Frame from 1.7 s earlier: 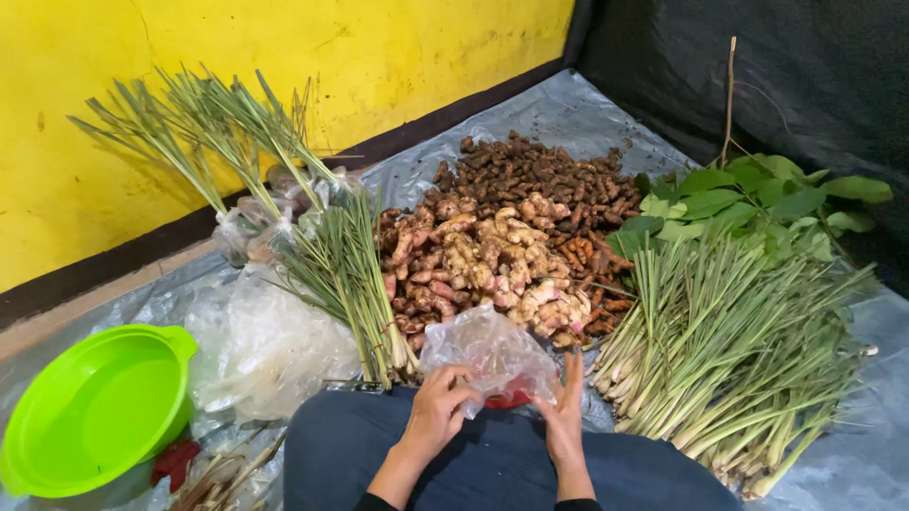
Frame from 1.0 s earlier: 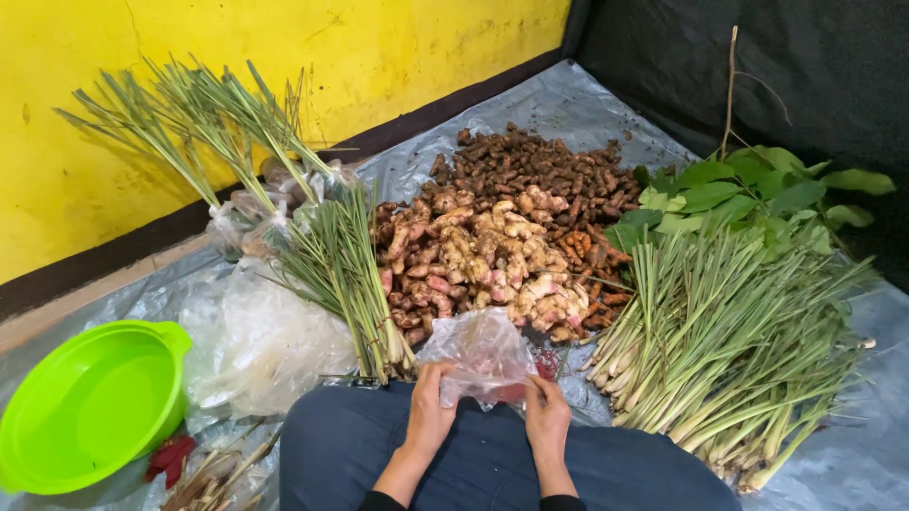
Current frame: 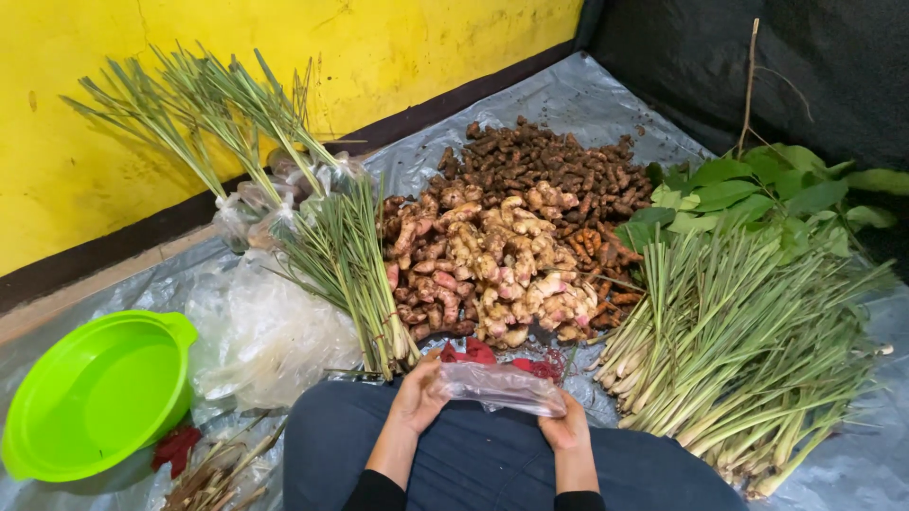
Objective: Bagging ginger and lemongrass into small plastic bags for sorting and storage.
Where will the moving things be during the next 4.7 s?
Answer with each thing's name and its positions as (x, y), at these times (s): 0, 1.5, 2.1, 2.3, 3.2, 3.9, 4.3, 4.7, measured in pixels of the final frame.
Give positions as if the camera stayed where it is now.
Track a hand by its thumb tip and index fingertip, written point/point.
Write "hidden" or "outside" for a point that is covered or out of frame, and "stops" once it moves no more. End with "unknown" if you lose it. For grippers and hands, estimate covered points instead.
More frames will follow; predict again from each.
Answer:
small clear plastic bag: (496, 387) (509, 386) (483, 383) (481, 371) (487, 371) (490, 367) (490, 371) (488, 376)
left hand: (442, 363)/(439, 350) (466, 386)/(467, 382) (463, 385)/(466, 385) (455, 368)/(458, 368) (453, 373)/(462, 380) (448, 386)/(455, 346) (450, 373)/(458, 358) (440, 368)/(442, 365)
right hand: (554, 385)/(550, 377) (423, 358)/(425, 351) (494, 336)/(496, 314) (486, 376)/(477, 377) (492, 390)/(506, 361) (522, 383)/(522, 353) (528, 376)/(513, 359) (523, 398)/(512, 367)

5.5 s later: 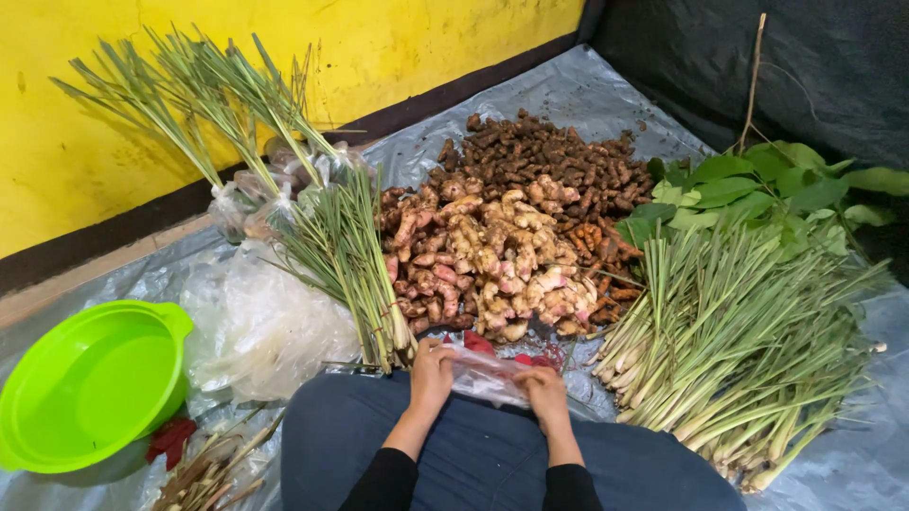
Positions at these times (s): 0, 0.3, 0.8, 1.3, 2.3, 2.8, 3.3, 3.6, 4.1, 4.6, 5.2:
small clear plastic bag: (486, 376) (489, 371) (488, 371) (493, 369) (512, 367) (494, 367) stops
reddish-brown galangal piece: hidden hidden hidden hidden (454, 305) (481, 327) (493, 359) (490, 364) (491, 367) stops
left hand: (446, 355)/(460, 356) (467, 380)/(454, 351) (473, 390)/(454, 351) (469, 373)/(460, 351) (470, 360)/(461, 348) (468, 373)/(460, 345) (462, 371)/(453, 335) (460, 375)/(460, 333) (460, 363)/(464, 326) stops
right hand: (527, 380)/(514, 378) (514, 384)/(525, 352) (515, 368)/(514, 351) (490, 369)/(490, 361) (445, 293)/(458, 310) (485, 320)/(488, 308) (524, 366)/(529, 365) (509, 369)/(510, 355) (525, 365)/(526, 346) (548, 315)/(544, 322) (532, 299)/(552, 307)

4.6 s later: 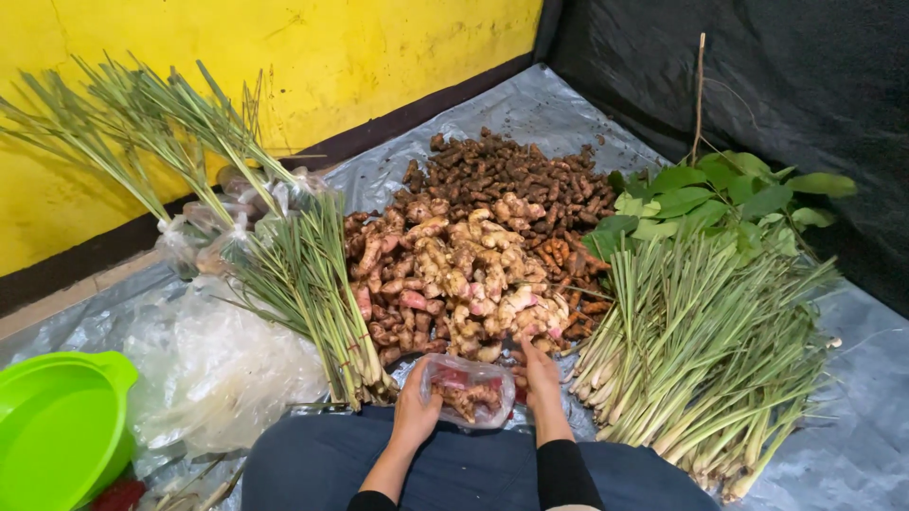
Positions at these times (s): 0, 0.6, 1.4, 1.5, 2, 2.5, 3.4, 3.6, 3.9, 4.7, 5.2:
large pale ginger cluster: (487, 244) (487, 244) (480, 248) (478, 249) (506, 321) (465, 381) (464, 382) (466, 389) (464, 391) (465, 386) (465, 383)
right hand: (521, 337)/(518, 344) (504, 323)/(524, 329) (477, 266)/(483, 256) (487, 261)/(495, 253) (545, 341)/(539, 345) (496, 392)/(493, 394) (507, 384)/(499, 364) (506, 377)/(505, 368) (502, 374)/(498, 376) (499, 381)/(504, 365) (587, 327)/(584, 320)

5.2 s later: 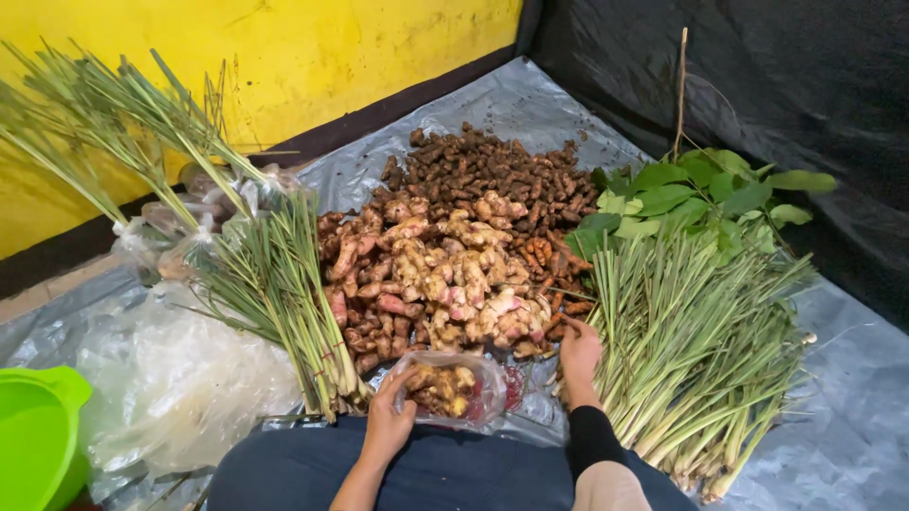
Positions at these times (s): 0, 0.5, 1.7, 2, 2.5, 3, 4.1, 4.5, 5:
large pale ginger cluster: (445, 389) (443, 388) (439, 390) (434, 393) (434, 402) (435, 400) (429, 374) (437, 377) (437, 377)
long orange turmeric root: hidden (568, 274) (524, 289) (456, 355) (448, 379) (449, 378) (439, 365) stops
thin leaf twig: (571, 294) (571, 294) (571, 294) (571, 294) (571, 294) (571, 294) (571, 294) (530, 312) (555, 281)
broad dark green leaf: hidden hidden hidden hidden hidden hidden (584, 243) (584, 243) (544, 263)
left hand: (409, 403)/(421, 368) (411, 398)/(420, 364) (408, 399)/(411, 358) (405, 398)/(404, 358) (406, 401)/(409, 362) (401, 387)/(390, 364) (483, 368)/(490, 359) (528, 331)/(530, 325) (538, 302)/(540, 308)
right hand: (569, 327)/(566, 319) (566, 280)/(568, 277) (554, 286)/(561, 283) (483, 346)/(486, 342) (491, 378)/(490, 391) (499, 378)/(497, 374) (569, 289)/(567, 303) (577, 280)/(582, 270) (554, 295)/(551, 288)

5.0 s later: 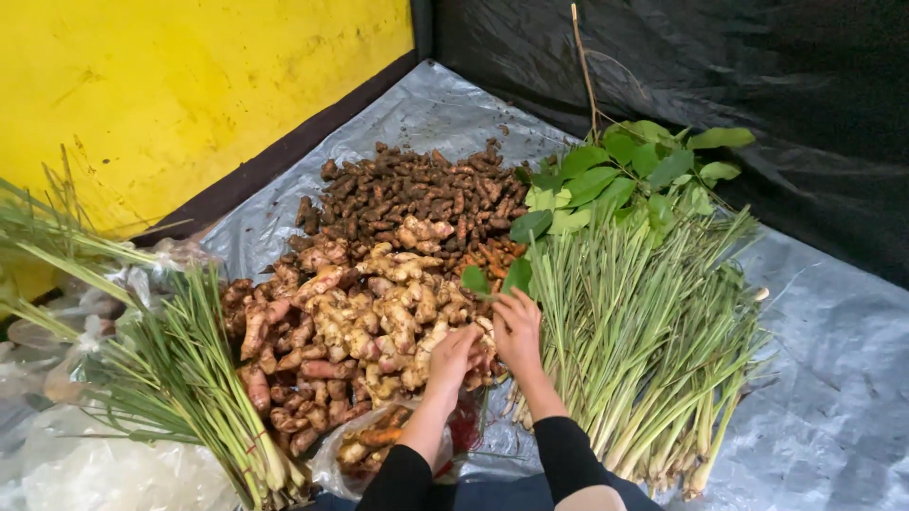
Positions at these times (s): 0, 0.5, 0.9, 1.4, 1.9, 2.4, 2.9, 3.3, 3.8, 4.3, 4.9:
small clear plastic bag: (372, 449) (372, 449) (372, 449) (372, 449) (372, 449) (372, 449) (372, 449) (372, 449) (402, 463) (406, 457) (391, 458)
thin leaf twig: (489, 301) (476, 347) (509, 267) (509, 267) hidden hidden hidden hidden hidden hidden hidden
broad dark green leaf: (477, 281) (452, 339) (458, 351) (440, 372) (445, 378) (414, 386) (399, 437) (401, 453) (376, 461) (370, 451) (374, 446)
green leaf with pale underside: (518, 277) (503, 309) (486, 268) (486, 268) (491, 268) (456, 361) (422, 429) (401, 459) (372, 472) hidden hidden
left hand: (474, 329)/(480, 332) (452, 341)/(443, 336) (454, 355)/(442, 347) (433, 379)/(430, 368) (441, 384)/(436, 372) (421, 391)/(418, 378) (403, 439)/(401, 426) (387, 447)/(378, 431) (354, 447)/(335, 437) (351, 441)/(335, 432) (316, 433)/(303, 432)
right hand: (495, 313)/(490, 306) (495, 339)/(480, 338) (499, 323)/(498, 321) (493, 306)/(488, 301) (472, 286)/(477, 285) (472, 368)/(482, 353) (422, 439)/(455, 401) (415, 449)/(415, 427) (409, 461)/(398, 465) (391, 443)/(379, 441) (380, 449)/(384, 436)

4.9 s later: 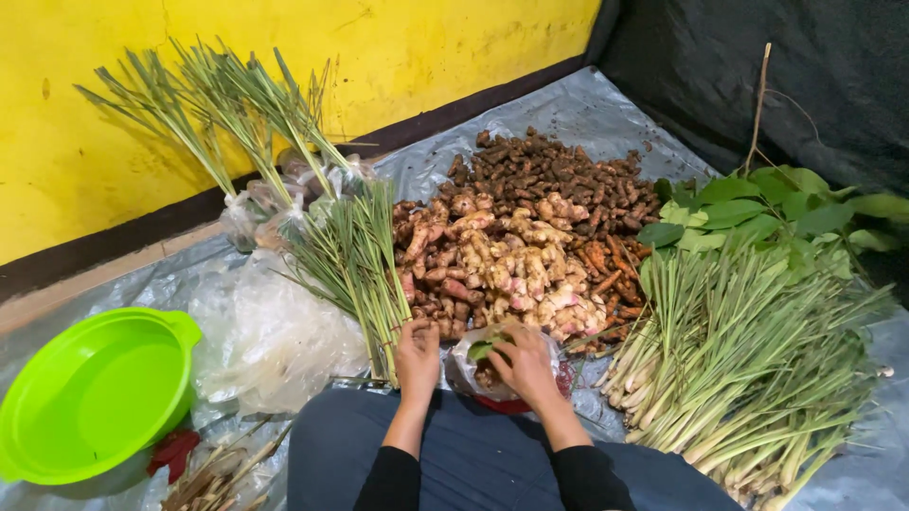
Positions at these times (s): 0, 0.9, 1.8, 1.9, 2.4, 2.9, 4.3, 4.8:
small clear plastic bag: (494, 363) (506, 372) (504, 367) (505, 367) (498, 372) (498, 377) (490, 386) (493, 390)
small lemongrass bundle: (389, 288) (499, 223) (527, 316) (526, 321) (492, 296) (494, 291) (525, 288) (529, 293)
left hand: (439, 325)/(428, 322) (486, 340)/(478, 322) (468, 353)/(470, 353) (471, 357)/(470, 352) (480, 358)/(473, 355) (483, 365)/(477, 370) (484, 362)/(489, 345) (493, 374)/(487, 347)
right hand: (487, 353)/(491, 346) (491, 329)/(496, 306) (465, 362)/(483, 369) (459, 363)/(475, 372) (522, 353)/(538, 327) (517, 351)/(520, 330) (498, 370)/(486, 358) (486, 365)/(483, 370)

